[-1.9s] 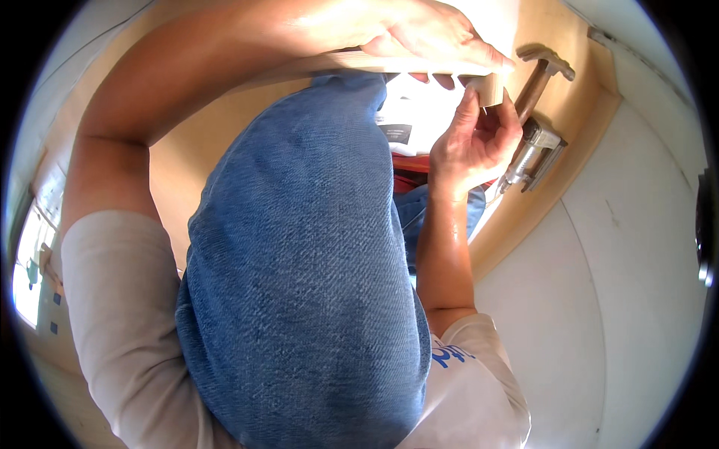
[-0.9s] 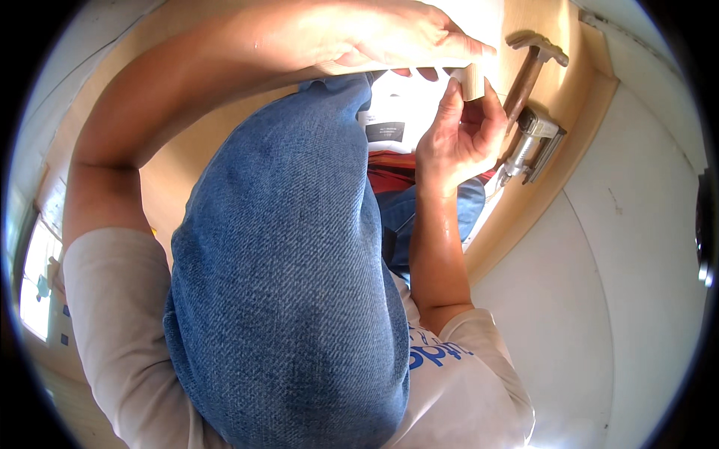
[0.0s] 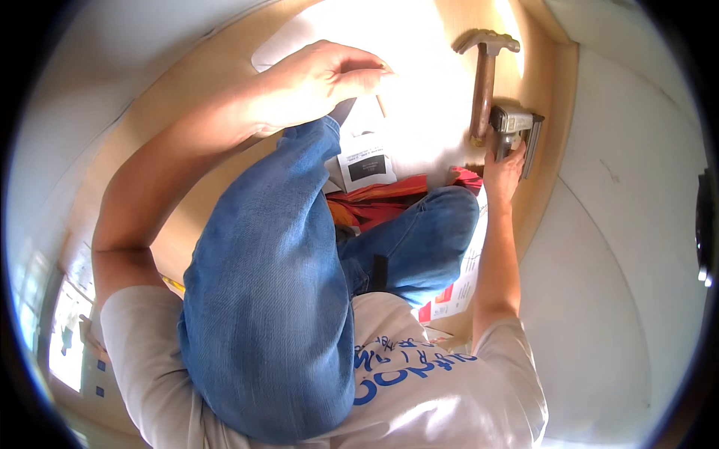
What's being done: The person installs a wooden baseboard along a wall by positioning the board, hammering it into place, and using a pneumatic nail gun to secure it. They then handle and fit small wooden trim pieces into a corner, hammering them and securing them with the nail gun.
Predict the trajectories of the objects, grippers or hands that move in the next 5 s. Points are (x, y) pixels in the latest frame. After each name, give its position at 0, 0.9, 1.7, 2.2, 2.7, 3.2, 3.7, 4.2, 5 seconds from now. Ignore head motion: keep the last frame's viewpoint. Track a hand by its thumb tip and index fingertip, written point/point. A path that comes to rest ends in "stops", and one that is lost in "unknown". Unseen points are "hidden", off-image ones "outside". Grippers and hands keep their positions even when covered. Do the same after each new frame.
long wooden baseboard: (264, 126) outside (215, 446) outside outside outside outside (206, 443) (227, 436)
silver pneumatic nail gun: (513, 132) (549, 404) outside outside outside outside outside (512, 399) (523, 387)
left hand: (387, 81)/(389, 91) outside (321, 422)/outside (333, 441)/outside (331, 443)/outside (332, 447)/outside (325, 440)/outside (219, 435)/outside outside
right hand: (491, 149)/(525, 140) (536, 429)/(540, 391) outside/(441, 435) outside/(440, 433) outside/(440, 438) outside outside (508, 416)/(514, 387) (518, 411)/(521, 390)

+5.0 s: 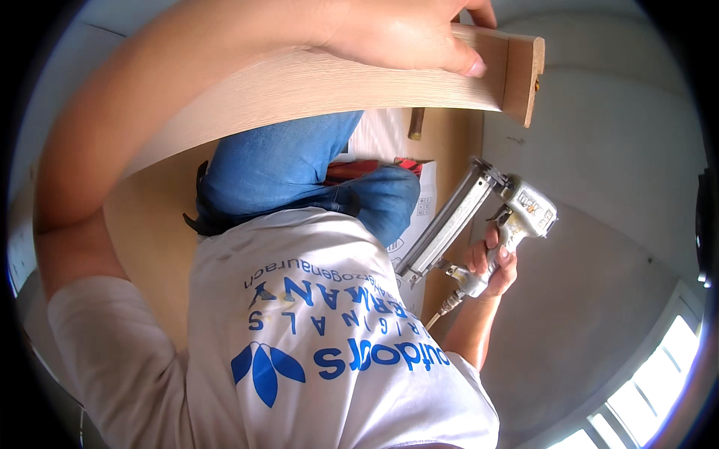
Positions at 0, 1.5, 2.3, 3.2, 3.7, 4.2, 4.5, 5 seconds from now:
long wooden baseboard: (292, 90) (215, 89) (377, 133) (395, 156) (394, 154) (218, 211) (220, 175) (219, 95)
silver pneumatic nail gun: (497, 222) (516, 225) (513, 267) (519, 280) (521, 280) (484, 231) (428, 220) (384, 232)
left hand: (476, 69)/(469, 26) (412, 50)/(509, 5) (363, 144)/(435, 108) (369, 161)/(449, 130) (355, 159)/(442, 128) (361, 154)/(447, 135) (388, 142)/(451, 104) (133, 174)/(134, 146)
right hand: (506, 251)/(497, 236) (491, 245)/(485, 231) (506, 249)/(495, 201) (502, 246)/(486, 209) (502, 244)/(488, 201) (481, 241)/(477, 219) (417, 228)/(430, 218) (357, 229)/(383, 230)

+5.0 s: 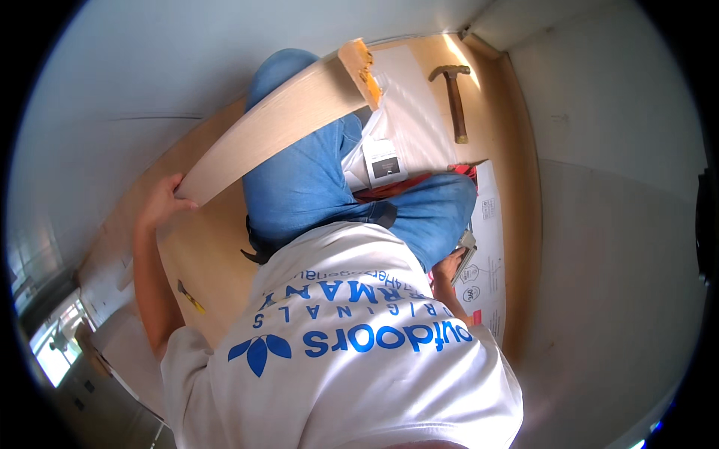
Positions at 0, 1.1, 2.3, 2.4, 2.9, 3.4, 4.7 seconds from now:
long wooden baseboard: (253, 137) (193, 157) (210, 158) (209, 151) (207, 126) (219, 155) (274, 90)
left hand: (189, 207)/(189, 186) (251, 110)/(247, 97) (212, 167)/(213, 160) (207, 156)/(210, 150) (199, 135)/(203, 131) (211, 162)/(214, 157) (229, 125)/(229, 122)
right hand: (438, 252)/(467, 248) (489, 172)/(495, 168) (396, 56)/(400, 54) (397, 51)/(399, 46) (375, 58)/(375, 53) (370, 76)/(371, 72) (382, 45)/(404, 48)

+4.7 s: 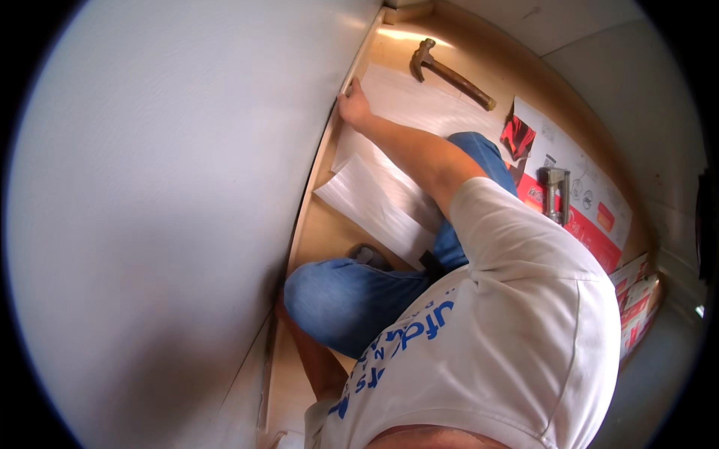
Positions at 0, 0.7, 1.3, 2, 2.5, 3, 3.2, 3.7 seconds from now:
long wooden baseboard: (300, 224) (312, 187) (328, 152) (327, 149) (323, 156) (328, 135) (344, 96) (346, 79)
left hand: (292, 284)/(287, 281) (295, 246)/(289, 245) (300, 249)/(295, 259) (302, 249)/(297, 258) (300, 244)/(296, 253) (333, 170)/(339, 158) (352, 127)/(355, 114) (353, 111)/(357, 93)
right hand: (340, 93)/(357, 76) (357, 62)/(362, 58) (369, 32)/(376, 29) (370, 30)/(378, 27) (371, 30)/(379, 27) (368, 31)/(376, 29) (373, 27)/(383, 25) (366, 32)/(377, 28)

